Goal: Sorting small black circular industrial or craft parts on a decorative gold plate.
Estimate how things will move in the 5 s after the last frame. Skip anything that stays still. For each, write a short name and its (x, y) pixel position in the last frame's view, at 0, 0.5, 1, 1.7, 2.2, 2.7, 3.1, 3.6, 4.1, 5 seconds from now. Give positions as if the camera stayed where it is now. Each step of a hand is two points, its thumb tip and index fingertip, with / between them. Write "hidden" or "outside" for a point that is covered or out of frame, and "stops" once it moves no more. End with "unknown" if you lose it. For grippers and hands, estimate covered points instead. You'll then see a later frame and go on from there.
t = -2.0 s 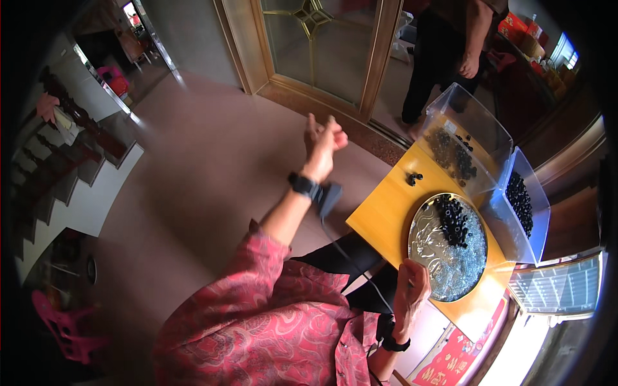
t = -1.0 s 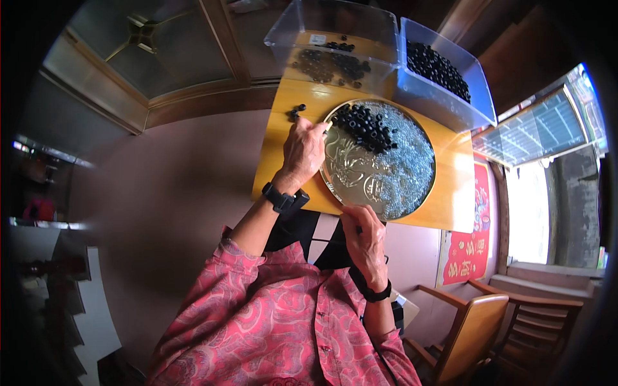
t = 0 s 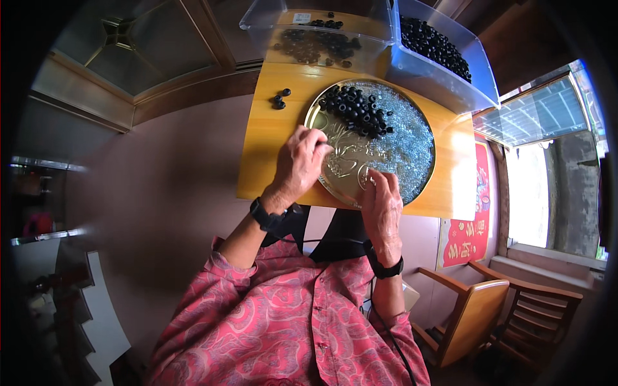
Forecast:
left hand: (325, 146)/(323, 141) (343, 175)/(343, 170) (174, 122)/(158, 126) (206, 99)/(211, 100) (319, 161)/(315, 152) (330, 173)/(324, 166) (342, 178)/(344, 168) (344, 175)/(346, 167) (361, 177)/(358, 173) (339, 164)/(332, 158)
right hand: (373, 186)/(373, 174) (371, 169)/(373, 169) (357, 177)/(359, 172) (353, 184)/(354, 182) (372, 192)/(373, 188) (374, 180)/(376, 175) (368, 177)/(369, 175) (372, 179)/(373, 176) (368, 187)/(370, 183) (397, 189)/(399, 184)

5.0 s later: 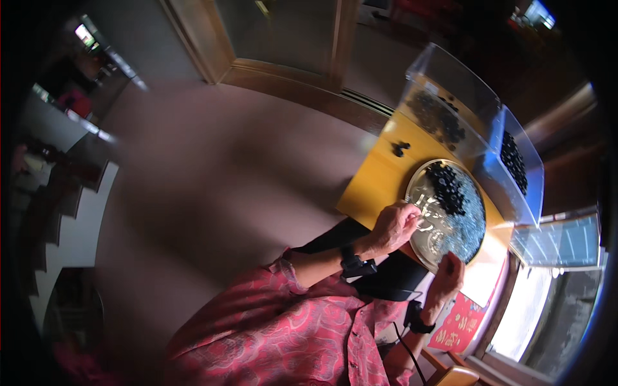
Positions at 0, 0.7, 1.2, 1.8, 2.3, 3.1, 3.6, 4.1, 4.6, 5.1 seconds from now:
left hand: (420, 221)/(416, 214) (312, 127)/(285, 114) (282, 110)/(279, 112) (384, 161)/(384, 158) (393, 193)/(391, 187) (403, 215)/(407, 211) (403, 239)/(409, 231) (401, 245)/(406, 241) (407, 219)/(418, 220) (430, 202)/(435, 199)
right hand: (446, 259)/(449, 255) (410, 281)/(408, 282) (393, 284)/(403, 261) (389, 320)/(392, 314) (386, 325)/(386, 318) (434, 292)/(438, 286) (418, 267)/(421, 258) (415, 263)/(419, 254) (407, 259)/(411, 244) (407, 254)/(412, 251)

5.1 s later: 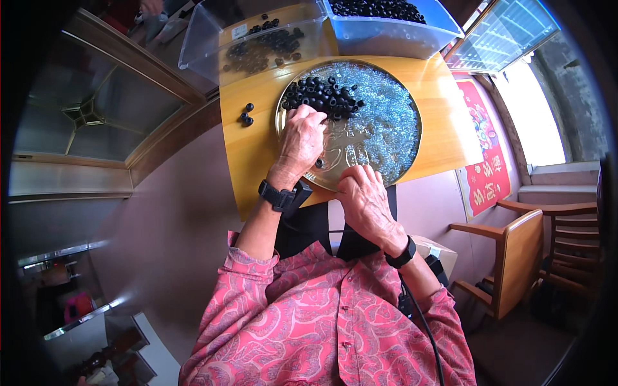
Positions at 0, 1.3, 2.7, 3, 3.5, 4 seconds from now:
black ring-shaped bead: (320, 163) (318, 166) (317, 183) (332, 186) (333, 188) (337, 197)
small clear bluish insert: hidden hidden (335, 170) (345, 174) (338, 188) hidden
left hand: (321, 125)/(325, 117) (326, 167)/(326, 160) (306, 182)/(317, 167) (322, 185)/(330, 174) (324, 186)/(331, 174) (334, 196)/(340, 189)
right hand: (343, 194)/(344, 188) (363, 170)/(358, 152) (346, 173)/(343, 167) (350, 188)/(348, 174) (346, 194)/(350, 165) (343, 201)/(344, 169)

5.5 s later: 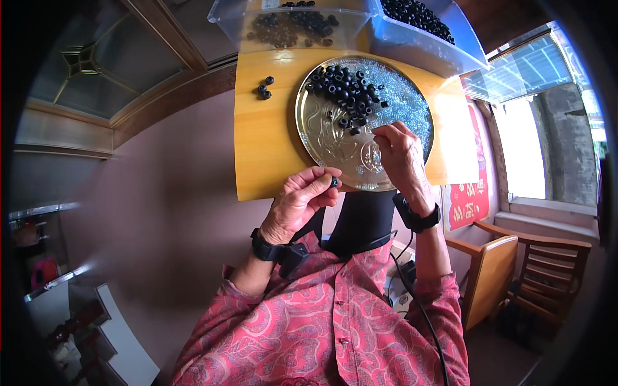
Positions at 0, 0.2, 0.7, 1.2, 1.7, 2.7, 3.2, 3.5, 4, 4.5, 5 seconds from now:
black ring-shaped bead: (334, 181) (334, 182) (333, 182) (336, 184) (342, 183) (345, 180) (337, 179) (336, 179) (336, 179) (337, 181) (350, 182)
left hand: (325, 177)/(336, 173) (324, 178)/(336, 174) (322, 177)/(334, 172) (325, 178)/(337, 174) (332, 177)/(344, 174) (334, 174)/(346, 171) (328, 174)/(338, 170) (325, 174)/(337, 170) (325, 174)/(337, 171) (325, 175)/(338, 171) (337, 176)/(352, 172)
right hand: (380, 137)/(378, 136) (378, 144)/(377, 140) (370, 139)/(370, 137) (374, 141)/(376, 137) (381, 156)/(377, 153) (367, 175)/(363, 173) (365, 142)/(364, 139) (354, 128)/(355, 125) (351, 138)/(351, 129) (358, 162)/(359, 152) (369, 181)/(365, 169)

